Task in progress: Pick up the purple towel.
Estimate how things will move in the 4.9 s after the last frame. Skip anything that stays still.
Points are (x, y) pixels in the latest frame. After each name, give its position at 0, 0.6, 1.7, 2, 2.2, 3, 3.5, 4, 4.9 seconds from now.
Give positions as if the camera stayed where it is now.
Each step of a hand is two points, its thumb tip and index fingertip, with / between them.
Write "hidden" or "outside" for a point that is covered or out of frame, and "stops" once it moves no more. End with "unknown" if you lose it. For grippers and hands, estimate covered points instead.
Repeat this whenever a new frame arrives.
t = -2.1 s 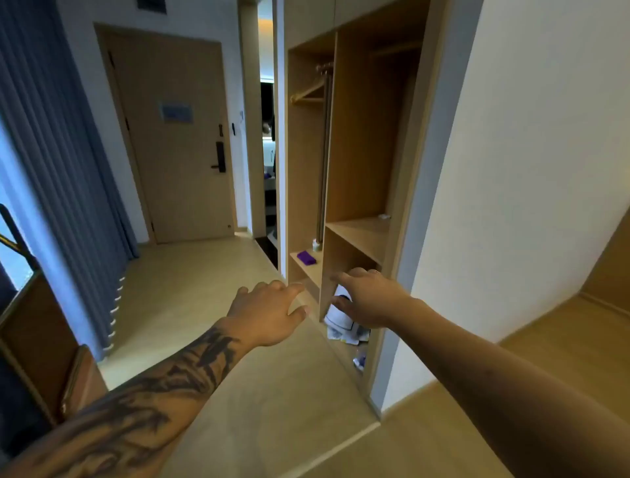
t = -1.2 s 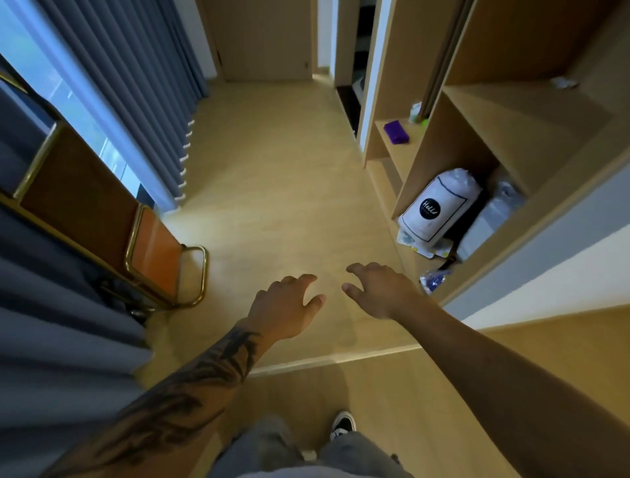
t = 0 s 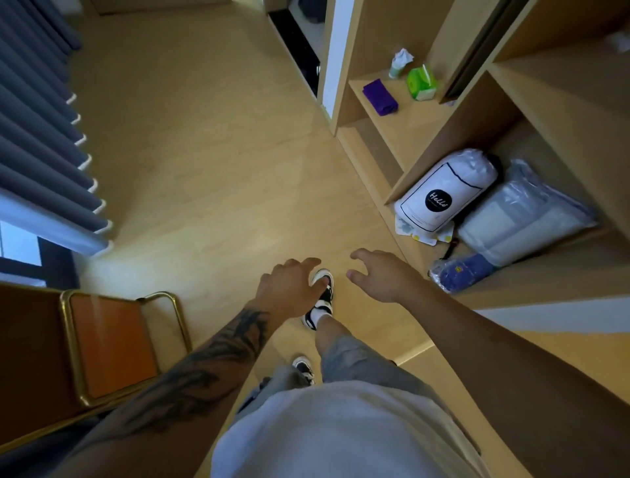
purple towel: (380, 98) (380, 98) (380, 98) (380, 98) (383, 98) (379, 102) (393, 68) (412, 19) outside
left hand: (326, 276)/(318, 257) (317, 111)/(308, 105) (373, 39)/(376, 41) (379, 71)/(384, 70) (374, 87)/(385, 81) (377, 85)/(382, 86) (389, 43)/(389, 49) outside outside
right hand: (347, 270)/(353, 254) (336, 121)/(340, 119) (375, 63)/(380, 68) (384, 84)/(386, 91) (383, 95)/(392, 96) (388, 96)/(391, 100) (400, 57)/(402, 59) (426, 0)/(432, 3) outside

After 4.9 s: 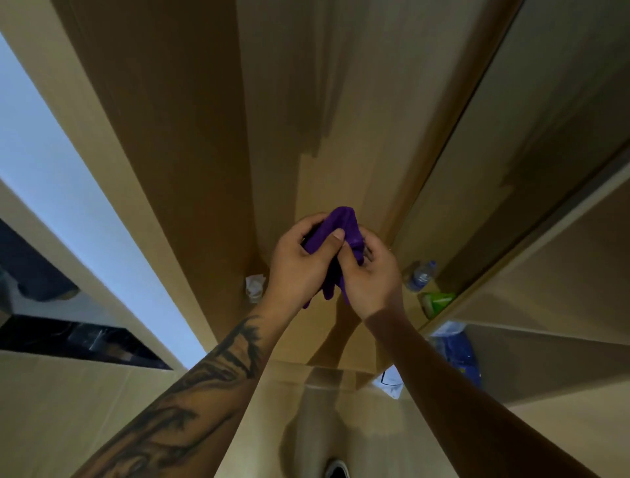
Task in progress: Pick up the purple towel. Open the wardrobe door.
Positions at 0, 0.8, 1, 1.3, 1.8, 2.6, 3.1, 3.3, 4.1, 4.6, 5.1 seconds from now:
purple towel: (335, 246) (432, 288) (449, 312) (494, 348) (510, 338) (494, 301) (504, 297) (514, 300) (538, 305) stops
metal-framed mirror door: (522, 148) (522, 148) (522, 148) (522, 148) (522, 148) (522, 148) (522, 148) (522, 148) (536, 124) (574, 110) outside
left hand: (339, 231)/(336, 215) (426, 286)/(449, 264) (458, 310)/(479, 290) (503, 350)/(513, 307) (520, 342)/(524, 338) (501, 289)/(497, 280) (535, 319)/(524, 299) (530, 335)/(526, 312) (509, 257)/(516, 265) (515, 284)/(556, 308) (572, 337)/(616, 358)
right hand: (343, 241)/(344, 222) (428, 309)/(450, 271) (463, 330)/(469, 306) (536, 357)/(535, 342) (565, 344)/(570, 317) (538, 314)/(534, 309) (561, 324)/(564, 300) (577, 317)/(568, 294) (569, 209)/(580, 177) (584, 230)/(579, 228) outside

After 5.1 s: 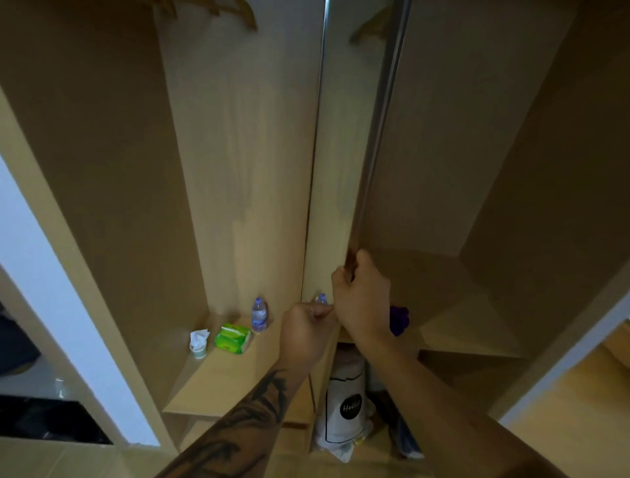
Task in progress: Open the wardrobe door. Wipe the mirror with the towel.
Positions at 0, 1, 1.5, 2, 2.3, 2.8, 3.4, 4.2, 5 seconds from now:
purple towel: (397, 319) (397, 319) (397, 319) (397, 319) (397, 319) (397, 319) (387, 318) (408, 321) (419, 200)
metal-framed mirror door: (341, 182) (381, 196) (361, 169) (344, 164) (346, 172) (352, 150) stops
left hand: (335, 312)/(347, 317) (384, 306)/(354, 274) (382, 272)/(377, 227) (374, 272)/(372, 233) (381, 266)/(374, 234) (414, 318)/(403, 298) (396, 353)/(381, 336) (409, 343)/(393, 321) (376, 235)/(372, 211)
right hand: (343, 266)/(344, 264) (405, 272)/(395, 266) (415, 252)/(413, 268) (412, 243)/(404, 254) (412, 247)/(403, 252) (408, 304)/(403, 298) (373, 336)/(374, 313) (424, 336)/(413, 319) (419, 244)/(437, 220)

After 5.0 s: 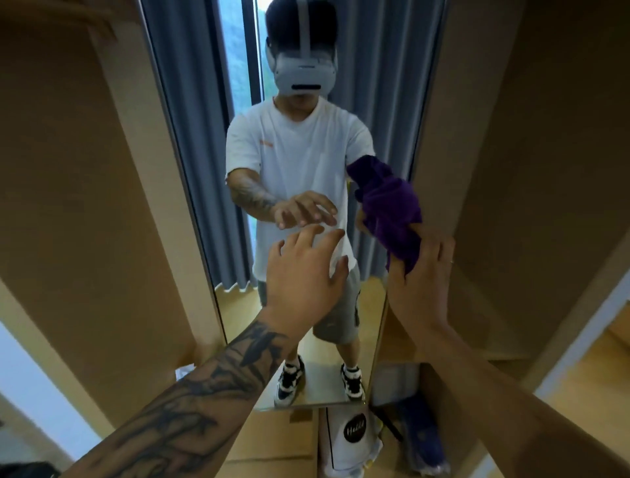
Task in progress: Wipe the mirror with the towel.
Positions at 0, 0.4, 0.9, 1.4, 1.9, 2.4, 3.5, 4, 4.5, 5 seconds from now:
purple towel: (388, 208) (298, 89) outside outside outside outside outside outside outside outside
metal-framed mirror door: (295, 177) (295, 177) (295, 177) (295, 177) (295, 177) (315, 140) (304, 136) (302, 126) (298, 121) (298, 115)
left hand: (345, 252)/(338, 226) (281, 127)/(268, 89) outside outside outside outside outside outside outside outside
right hand: (394, 256)/(410, 228) (322, 140)/(330, 92) outside outside outside outside outside outside outside outside

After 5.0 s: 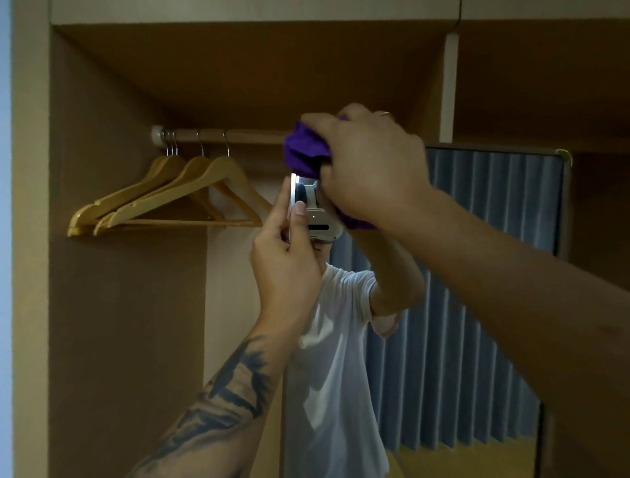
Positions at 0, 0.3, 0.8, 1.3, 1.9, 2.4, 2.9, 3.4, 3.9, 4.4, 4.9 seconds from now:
purple towel: (315, 163) (388, 169) (310, 168) (344, 172) (407, 178) (302, 181) (292, 191) (274, 228) (287, 214) (285, 219) (280, 259)
metal-framed mirror door: (418, 345) (416, 343) (410, 343) (409, 335) (409, 342) (408, 345) (404, 352) (417, 349) (417, 349) (414, 345) (409, 345)
left hand: (295, 207)/(284, 177) (296, 207)/(285, 177) (296, 206)/(288, 177) (295, 210)/(282, 178) (295, 213)/(283, 180) (298, 244)/(285, 218) (289, 247)/(283, 224) (254, 191)/(260, 171) (281, 182)/(275, 161) (282, 195)/(288, 181) (287, 237)/(288, 221)
right hand: (322, 159)/(310, 100) (392, 167)/(406, 117) (309, 162)/(287, 119) (339, 162)/(333, 116) (409, 156)/(404, 123) (301, 180)/(275, 146) (294, 187)/(263, 157) (271, 203)/(250, 194) (317, 221)/(328, 175) (320, 246)/(332, 197) (340, 295)/(363, 240)

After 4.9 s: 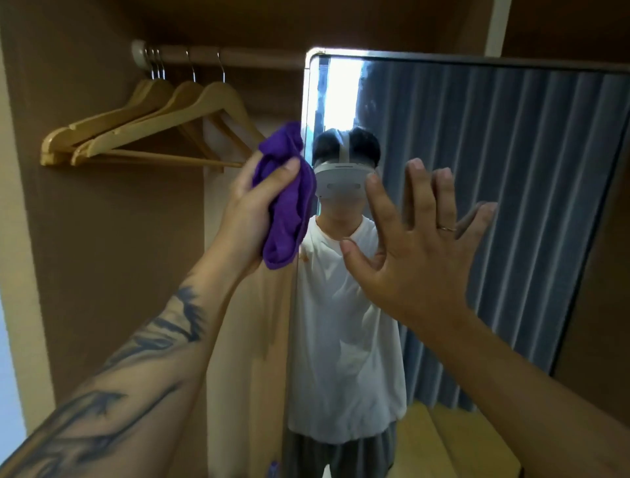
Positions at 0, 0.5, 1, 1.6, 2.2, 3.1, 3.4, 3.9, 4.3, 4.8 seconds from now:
purple towel: (285, 195) (289, 235) (287, 276) (285, 267) (284, 291) (293, 240) (290, 282) (294, 286) (290, 304) (292, 320)
metal-framed mirror door: (428, 291) (423, 287) (428, 291) (438, 295) (446, 298) (438, 293) (435, 297) (438, 297) (430, 303) (426, 301)
left hand: (294, 169)/(295, 151) (306, 215)/(296, 186) (310, 258)/(295, 229) (303, 244)/(297, 227) (299, 269)/(297, 251) (307, 216)/(302, 192) (301, 253)/(301, 238) (303, 253)/(302, 237) (299, 272)/(300, 264) (300, 287)/(301, 281)
right hand: (352, 238)/(381, 176) (348, 242)/(380, 178) (348, 242)/(379, 179) (352, 247)/(380, 182) (352, 247)/(379, 182) (355, 250)/(383, 195) (356, 252)/(383, 199) (356, 252)/(383, 198) (366, 288)/(393, 237) (358, 321)/(396, 269)

